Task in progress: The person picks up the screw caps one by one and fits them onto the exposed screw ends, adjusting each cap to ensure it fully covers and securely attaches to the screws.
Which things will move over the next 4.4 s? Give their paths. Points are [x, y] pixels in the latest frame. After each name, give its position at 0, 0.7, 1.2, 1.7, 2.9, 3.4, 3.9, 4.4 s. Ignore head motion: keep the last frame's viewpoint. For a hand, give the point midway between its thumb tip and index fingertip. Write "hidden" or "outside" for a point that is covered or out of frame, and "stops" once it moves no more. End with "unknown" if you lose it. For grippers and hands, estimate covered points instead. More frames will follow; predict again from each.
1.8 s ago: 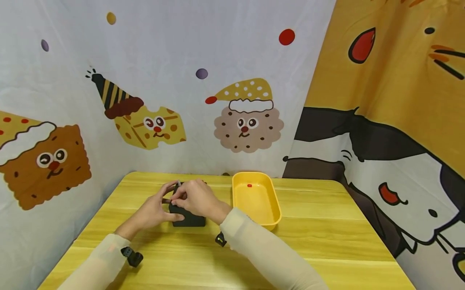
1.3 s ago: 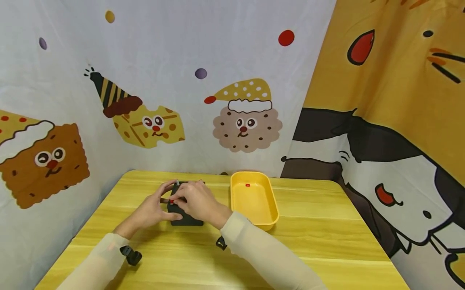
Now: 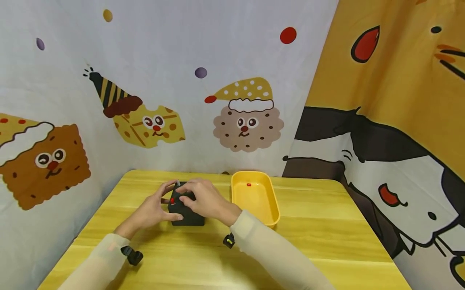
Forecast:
right hand: [178, 196] [207, 188] [232, 182] [243, 183] [249, 187] stops

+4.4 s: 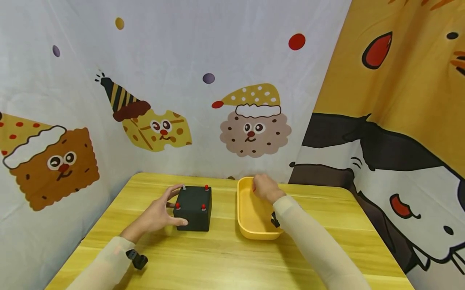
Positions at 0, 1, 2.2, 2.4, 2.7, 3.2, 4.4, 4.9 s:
small red screw cap: hidden hidden [204, 180] [201, 180] [198, 181] [193, 182] [185, 184] [184, 185]
right hand: [259, 192] [236, 183] [203, 180] [201, 181] [197, 182] [191, 182] [184, 184] [183, 185]

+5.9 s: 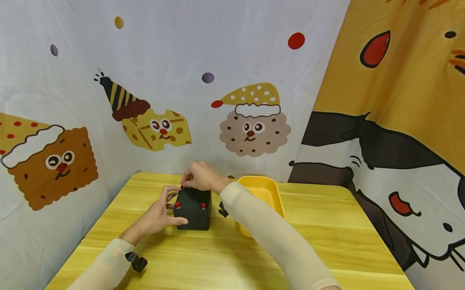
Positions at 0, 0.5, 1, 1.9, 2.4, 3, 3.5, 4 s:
right hand: [182, 186] [183, 186] [183, 187] [191, 181] [208, 188] [231, 199] [254, 205] [276, 209]

